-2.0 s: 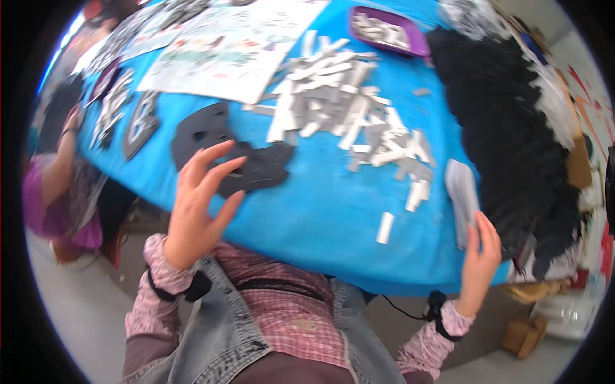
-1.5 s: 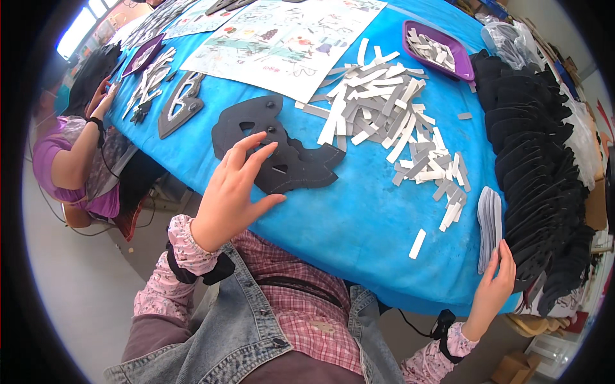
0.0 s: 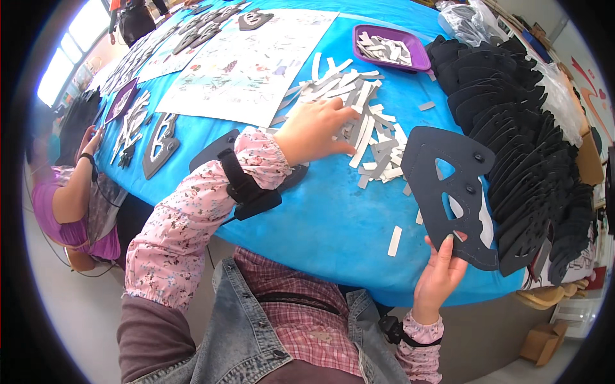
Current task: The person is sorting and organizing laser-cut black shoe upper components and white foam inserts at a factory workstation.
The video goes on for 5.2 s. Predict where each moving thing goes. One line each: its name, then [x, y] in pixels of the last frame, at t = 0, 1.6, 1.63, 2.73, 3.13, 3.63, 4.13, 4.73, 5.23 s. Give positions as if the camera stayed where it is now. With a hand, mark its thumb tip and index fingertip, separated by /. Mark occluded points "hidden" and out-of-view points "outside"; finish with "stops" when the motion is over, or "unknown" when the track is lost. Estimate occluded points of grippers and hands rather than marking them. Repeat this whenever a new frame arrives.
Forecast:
black shoe upper with cutouts: [455, 190] [444, 189] [444, 189] [350, 233] [354, 231] [355, 231] [354, 230] [365, 233] [385, 234]
long gray and white strip: hidden [360, 247] [360, 247] [367, 249] [367, 249] [367, 249] [367, 249] [376, 250] [393, 257]
left hand: [351, 139]/[352, 120] [339, 251]/[346, 239] [339, 250]/[347, 238] [298, 249]/[290, 230] [303, 248]/[294, 235] [303, 247]/[297, 233] [304, 248]/[297, 232] [304, 247]/[299, 228] [318, 252]/[315, 231]
right hand: [450, 242]/[451, 229] [453, 244]/[456, 228] [454, 243]/[456, 228] [398, 260]/[402, 263] [401, 257]/[408, 264] [400, 257]/[407, 265] [399, 257]/[409, 268] [408, 256]/[415, 257] [393, 268]/[398, 255]

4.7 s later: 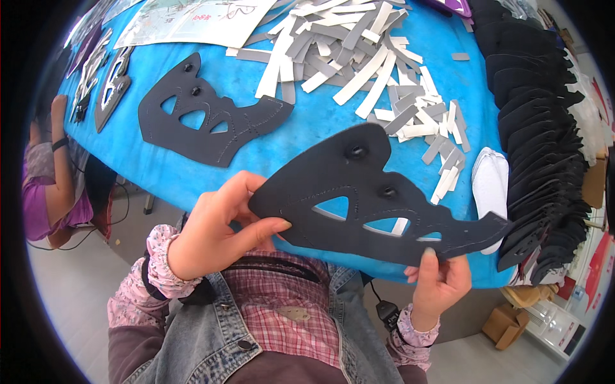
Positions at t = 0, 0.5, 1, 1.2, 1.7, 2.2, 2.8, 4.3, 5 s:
black shoe upper with cutouts: [365, 206] [399, 224] [409, 217] [397, 222] [394, 223] [393, 220] [393, 216] [402, 210] [410, 215]
long gray and white strip: [377, 231] [402, 253] [376, 230] [363, 233] [368, 237] [361, 236] [359, 236] [365, 230] hidden
left hand: [281, 224]/[275, 194] [301, 240]/[298, 208] [255, 193]/[310, 202] [326, 219]/[348, 202] [348, 247]/[353, 253] [336, 240]/[344, 248] [334, 252]/[344, 233] [315, 235]/[328, 219] [321, 250]/[334, 218]
right hand: [414, 243]/[421, 243] [400, 270]/[408, 251] [390, 253]/[396, 244] [383, 263]/[388, 251] [374, 259]/[379, 251] [380, 259]/[386, 252] [374, 259]/[386, 255] [384, 249]/[392, 242] [389, 251]/[397, 252]

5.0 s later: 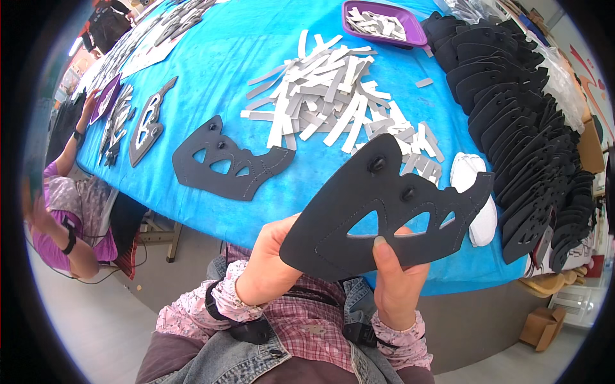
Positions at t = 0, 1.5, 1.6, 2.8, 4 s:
black shoe upper with cutouts: [387, 213] [305, 200] [306, 201] [336, 212] [336, 212]
white oval insert: [478, 202] [478, 202] [478, 202] [344, 245] [329, 244]
left hand: [324, 250]/[332, 227] [267, 213]/[269, 172] [269, 213]/[271, 172] [305, 241]/[321, 198] [303, 233]/[329, 205]
right hand: [376, 243]/[384, 245] [431, 209]/[432, 195] [436, 205]/[439, 189] [379, 265]/[375, 258] [380, 250]/[397, 232]

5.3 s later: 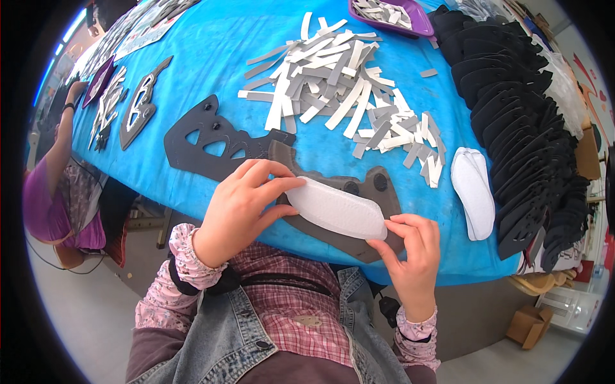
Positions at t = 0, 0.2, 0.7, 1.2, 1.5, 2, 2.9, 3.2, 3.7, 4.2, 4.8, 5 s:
black shoe upper with cutouts: [336, 199] [336, 199] [336, 199] [336, 199] [326, 217] [522, 218] [521, 213] [538, 233] [538, 233] [538, 233] hidden hidden
black shoe upper with cutouts: [229, 145] [229, 145] [229, 145] [229, 145] [229, 145] [229, 145] [229, 145] [229, 145] [231, 145] [195, 130] [185, 112] [186, 114]
white oval insert: [336, 209] [336, 208] [336, 208] [331, 204] [322, 224] hidden hidden hidden hidden hidden hidden hidden
left hand: [291, 212]/[302, 182] [291, 212]/[302, 181] [291, 211]/[301, 183] [334, 286]/[334, 209] [289, 262]/[284, 188] [258, 224]/[257, 175] [273, 217]/[279, 171] [226, 190]/[196, 131] [191, 163]/[171, 127] [144, 154]/[149, 133] [143, 158]/[152, 140] [143, 159]/[152, 142]
right hand: [376, 242]/[393, 225] [376, 241]/[392, 225] [369, 246]/[381, 219] [335, 261]/[356, 216] [331, 270]/[346, 232] [513, 251]/[516, 235] [516, 228]/[530, 223] [520, 240]/[535, 230] [391, 208]/[401, 190] [362, 153]/[367, 137] [367, 123]/[374, 120] [406, 103]/[412, 102]

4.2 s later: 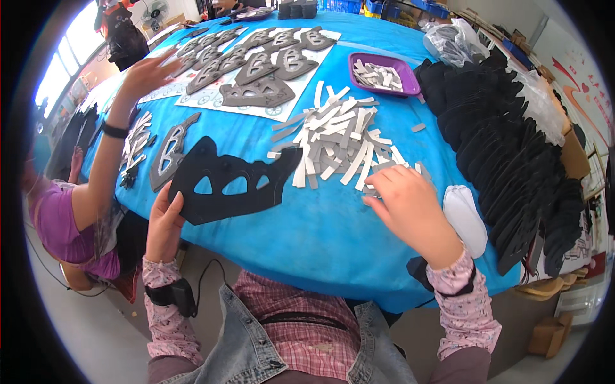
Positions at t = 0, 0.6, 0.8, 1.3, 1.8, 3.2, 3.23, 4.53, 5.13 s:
black shoe upper with cutouts: [231, 182] [220, 166] [222, 168] [225, 170] [225, 169] [344, 247] [344, 248] [336, 235] [341, 234]
long gray and white strip: hidden hidden [385, 146] [343, 240] [342, 244] hidden hidden [353, 251] [353, 251]
left hand: [182, 198]/[186, 179] [178, 201]/[186, 187] [178, 202]/[187, 188] [178, 202]/[188, 188] [177, 199]/[187, 187] [302, 254]/[296, 205] [300, 254]/[292, 205] [286, 239]/[271, 200] [292, 245]/[277, 203]
right hand: [370, 201]/[374, 187] [372, 176]/[377, 173] [401, 158]/[405, 157] [364, 253]/[366, 241] [364, 254]/[363, 246] [385, 271]/[390, 263] [384, 272]/[389, 265] [375, 268]/[382, 265] [383, 261]/[388, 261]

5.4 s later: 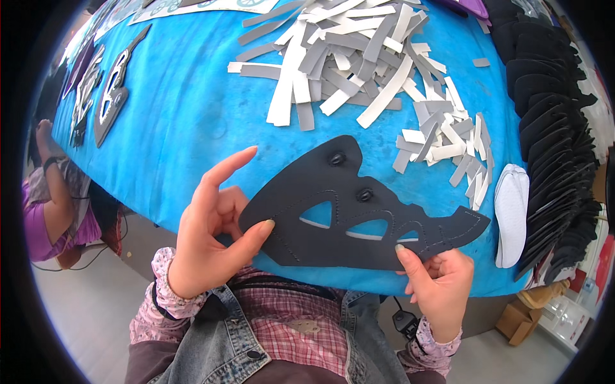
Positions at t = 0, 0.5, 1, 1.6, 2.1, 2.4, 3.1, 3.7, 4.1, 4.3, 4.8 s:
black shoe upper with cutouts: [347, 214] [347, 214] [346, 212] [369, 227] [368, 271] [329, 276] [332, 272] [338, 264] [337, 266] [338, 273] [343, 271]
long gray and white strip: [362, 235] [362, 235] [360, 233] [382, 258] [334, 278] hidden hidden [307, 275] [306, 274] [304, 281] [309, 281]
left hand: [263, 227]/[243, 153] [264, 226]/[243, 155] [266, 225]/[252, 157] [257, 243]/[214, 168] [227, 296]/[248, 243] [270, 303]/[271, 277] [282, 292]/[293, 250] [264, 287]/[278, 246] [262, 276]/[277, 257] [264, 280]/[279, 260] [270, 292]/[280, 279]

